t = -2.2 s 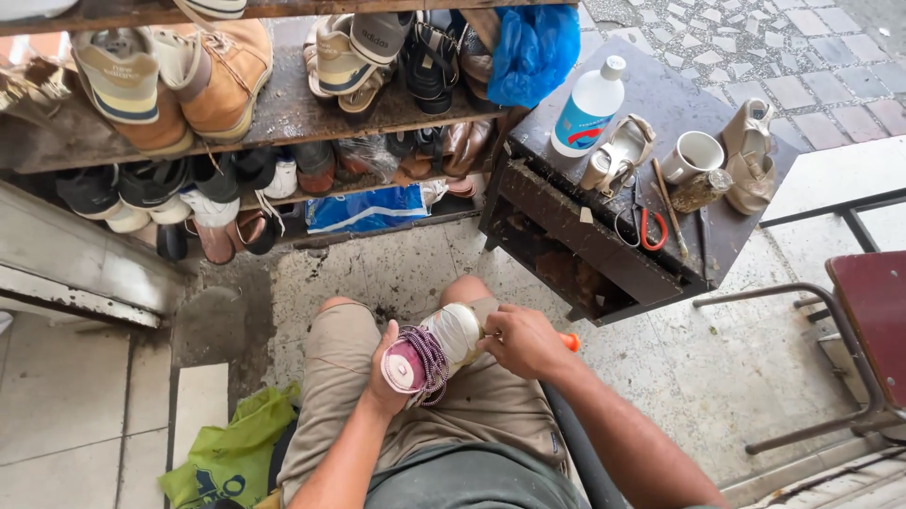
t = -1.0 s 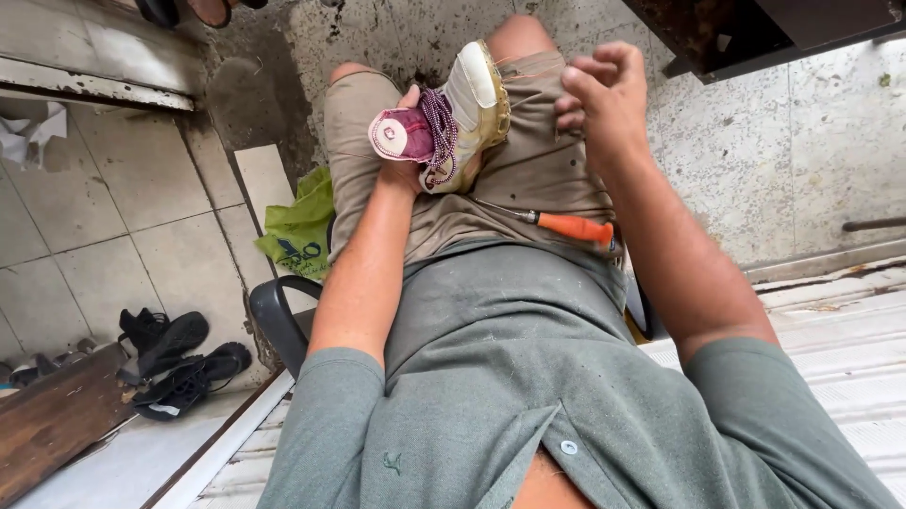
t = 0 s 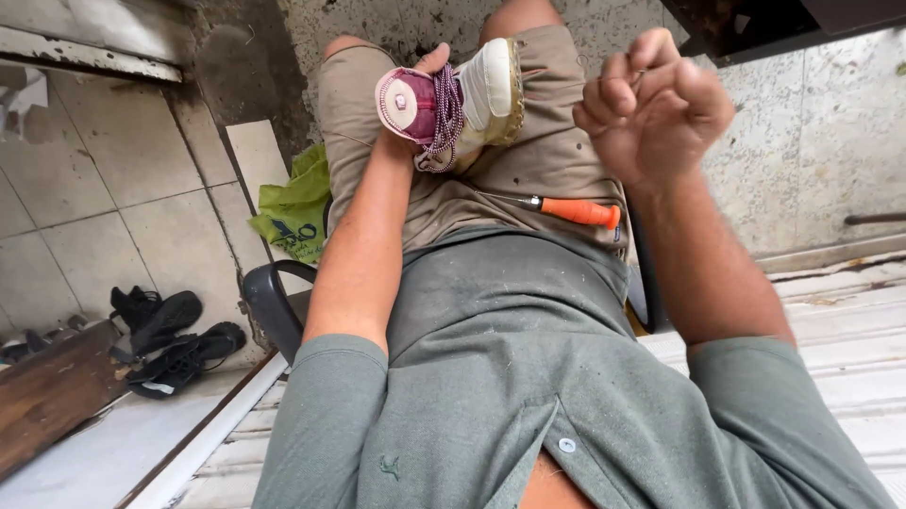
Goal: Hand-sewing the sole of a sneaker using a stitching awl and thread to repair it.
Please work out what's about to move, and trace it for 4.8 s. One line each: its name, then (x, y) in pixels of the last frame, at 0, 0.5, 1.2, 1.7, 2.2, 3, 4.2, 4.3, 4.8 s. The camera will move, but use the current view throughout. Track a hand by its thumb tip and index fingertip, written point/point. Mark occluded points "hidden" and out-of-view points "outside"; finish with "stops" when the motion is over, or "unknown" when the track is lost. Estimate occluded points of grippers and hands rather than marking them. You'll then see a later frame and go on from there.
white sneaker with purple laces: (456, 107) (450, 113) (463, 115) (460, 100) (460, 100) (456, 107) (449, 87) (451, 89) (463, 89)
orange-handled stitching awl: (562, 208) (562, 208) (562, 208) (562, 208) (562, 208) (562, 208) (576, 186) (574, 169) (551, 133)
thin tan thread: (549, 78) (555, 78) (562, 78) (601, 61) (558, 61) (541, 68) (496, 64) stops
left hand: (416, 43)/(452, 61) (424, 40)/(453, 54) (414, 78)/(439, 83) (227, 183)/(203, 180) (397, 180)/(363, 133) (294, 153)/(304, 189) (459, 125)/(460, 6) (457, 126)/(465, 13) (466, 128)/(480, 16)
right hand: (644, 98)/(634, 73) (731, 133)/(691, 122) (594, 85)/(597, 97) (674, 38)/(674, 62) (801, 64)/outside (491, 95)/(552, 90) (582, 212)/(582, 179) (581, 201)/(579, 162) (556, 173)/(551, 129)

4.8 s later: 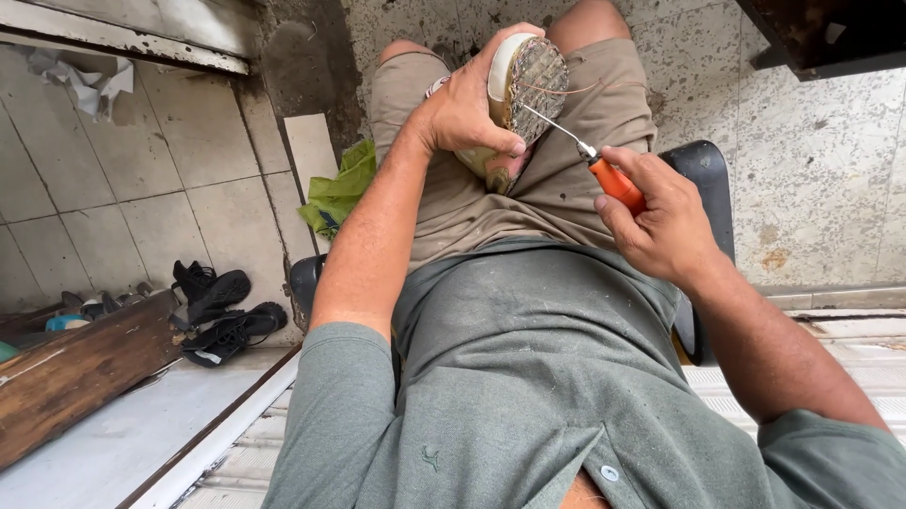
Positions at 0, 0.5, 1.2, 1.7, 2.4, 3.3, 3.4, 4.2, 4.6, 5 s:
white sneaker with purple laces: (515, 106) (514, 105) (512, 105) (507, 113) (513, 120) (515, 119) (514, 120) (515, 120) (540, 129) (546, 132)
orange-handled stitching awl: (603, 168) (600, 165) (597, 167) (603, 162) (636, 142) (614, 146) (613, 145) (611, 143) (683, 164) (691, 170)
thin tan thread: (566, 91) (566, 91) (566, 91) (566, 91) (566, 91) (566, 91) (566, 91) (566, 91) (460, 126) (390, 149)
left hand: (516, 146)/(539, 35) (522, 147)/(540, 33) (521, 147)/(535, 30) (507, 111)/(531, 33) (539, 121)/(559, 54) (542, 124)/(557, 57) (541, 122)/(557, 56) (539, 123)/(558, 54) (448, 123)/(443, 124) (468, 154)/(454, 147)
right hand: (605, 197)/(604, 153) (600, 193)/(602, 150) (605, 190)/(600, 151) (627, 182)/(611, 147) (675, 161)/(657, 128) (647, 166)/(628, 134) (643, 167)/(630, 136) (639, 157)/(623, 125) (701, 179)/(692, 149) (706, 180)/(697, 155)

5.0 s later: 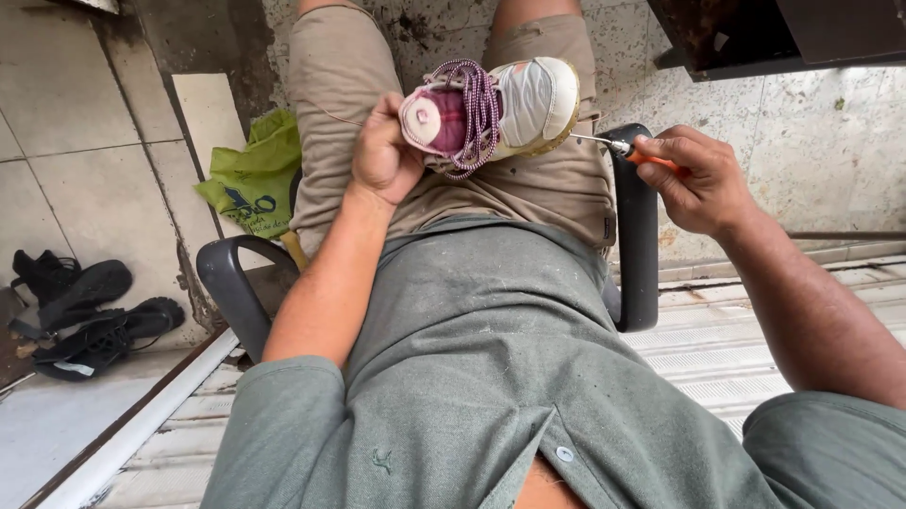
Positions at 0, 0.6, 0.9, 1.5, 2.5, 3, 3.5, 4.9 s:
white sneaker with purple laces: (495, 112) (513, 119) (501, 107) (491, 90) (480, 37) (460, 46) (461, 44) (496, 43)
orange-handled stitching awl: (641, 154) (651, 165) (633, 167) (612, 136) (634, 59) (631, 59) (630, 53) hidden
thin tan thread: (337, 116) (364, 114) (352, 100) hidden hidden hidden (333, 52) hidden
left hand: (415, 130)/(401, 121) (485, 111)/(489, 119) (477, 110)/(473, 129) (488, 70)/(510, 65) (436, 63)/(423, 27) (326, 91)/(295, 36) (288, 50)/(248, 12) (446, 2)/(484, 63)
right hand: (643, 166)/(636, 142) (648, 178)/(646, 160) (630, 176)/(628, 159) (602, 142)/(607, 127) (515, 8)/outside (513, 16)/outside (512, 18)/outside (562, 43)/(585, 42)

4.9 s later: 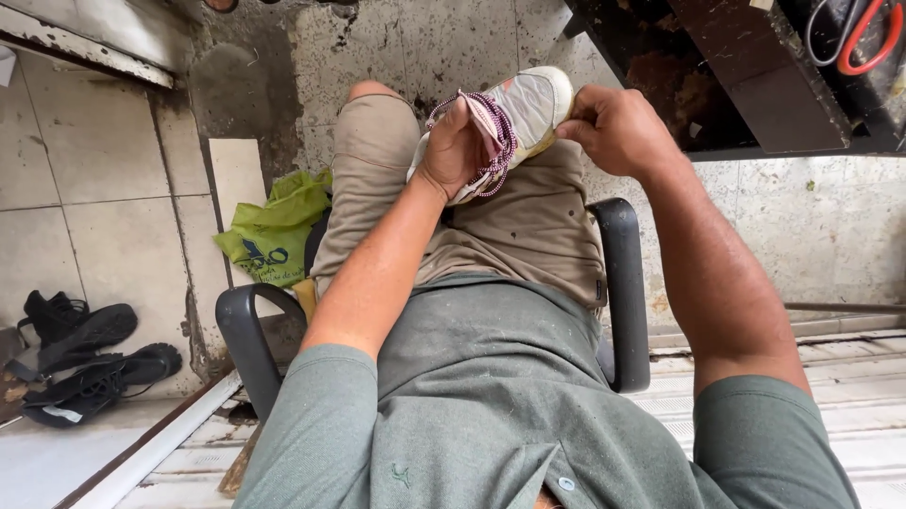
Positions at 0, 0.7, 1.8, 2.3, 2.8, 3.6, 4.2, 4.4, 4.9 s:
white sneaker with purple laces: (503, 130) (492, 143) (483, 147) (471, 153) (464, 155) stops
orange-handled stitching awl: hidden (657, 184) (659, 226) (557, 264) stops
thin tan thread: hidden (561, 129) (556, 111) (564, 110) (565, 132) (584, 119) (596, 110) (599, 124) (632, 137)
left hand: (462, 98)/(491, 145) (435, 129)/(474, 125) (425, 112)/(471, 135) (417, 109)/(456, 123) (418, 110)/(455, 118) (438, 111)/(499, 123) (427, 134)/(438, 152) (386, 164)/(373, 155) (268, 201)/(235, 176)
right hand: (558, 131)/(577, 131) (545, 129)/(561, 127) (526, 223)/(547, 198) (575, 152)/(600, 145) (617, 128)/(615, 107) (699, 201)/(688, 179) (655, 122)/(674, 112) (676, 121)/(702, 120) (748, 149)/(764, 139)

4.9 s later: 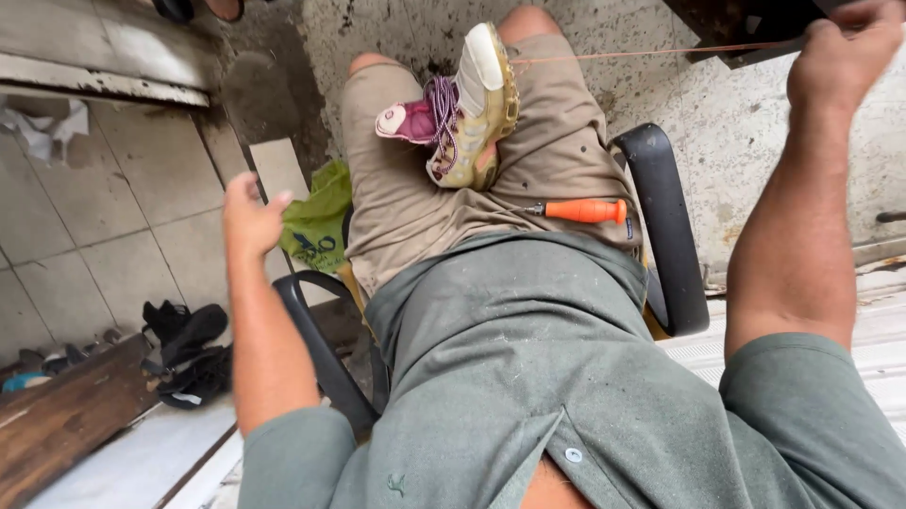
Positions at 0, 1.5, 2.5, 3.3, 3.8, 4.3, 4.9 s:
white sneaker with purple laces: (464, 110) (455, 112) (470, 107) (473, 108) (481, 112) (494, 113) (495, 106)
orange-handled stitching awl: (569, 209) (569, 209) (566, 160) (562, 158) (590, 132) (594, 131) (569, 123)
thin tan thread: (644, 52) (525, 65) (514, 75) stops
left hand: (289, 196)/(258, 178) (311, 178)/(321, 194) (483, 140)/(481, 31) (487, 140)/(480, 32) (471, 124)/(473, 42) (499, 126)/(499, 50) (502, 118)/(497, 40)
right hand: (808, 34)/(827, 16) (493, 111)/(529, 58) (567, 185)/(565, 156) (561, 180)/(560, 145) (602, 153)/(590, 111) (617, 142)/(600, 110) (602, 130)/(578, 105)

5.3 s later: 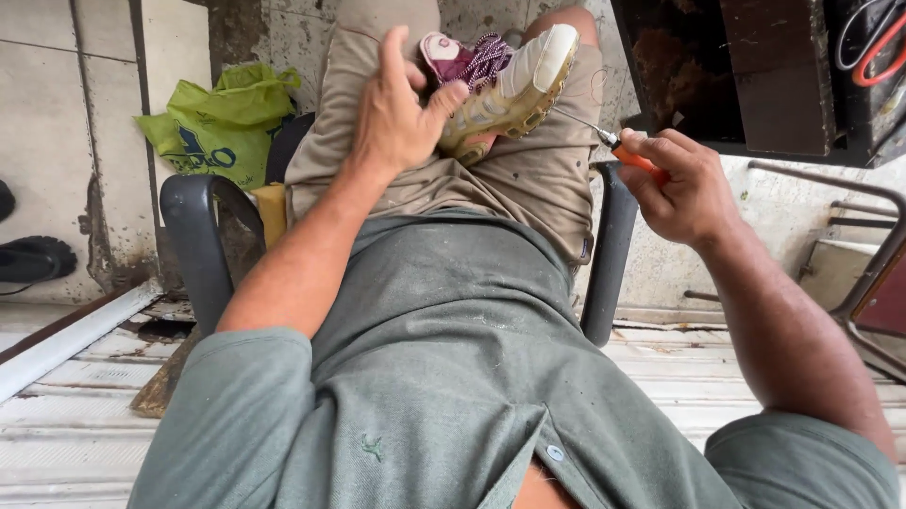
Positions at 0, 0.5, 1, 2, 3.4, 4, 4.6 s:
white sneaker with purple laces: (504, 88) (506, 98) (511, 98) (529, 97) (527, 85) (487, 84) (489, 81)
orange-handled stitching awl: (628, 153) (635, 167) (635, 167) (658, 164) hidden (635, 119) (638, 119)
thin tan thread: (595, 82) hidden hidden hidden (607, 68) (554, 68) (472, 68)
left hand: (467, 84)/(416, 24) (432, 116)/(412, 99) (474, 93)/(465, 106) (549, 115)/(564, 97) (504, 71)/(481, 97) (436, 81)/(441, 17) (408, 57)/outside
right hand: (625, 169)/(623, 138) (630, 181)/(630, 153) (632, 185)/(631, 156) (652, 183)/(647, 153) (584, 90)/(592, 100) (541, 32)/(567, 59) (540, 35)/(548, 17)

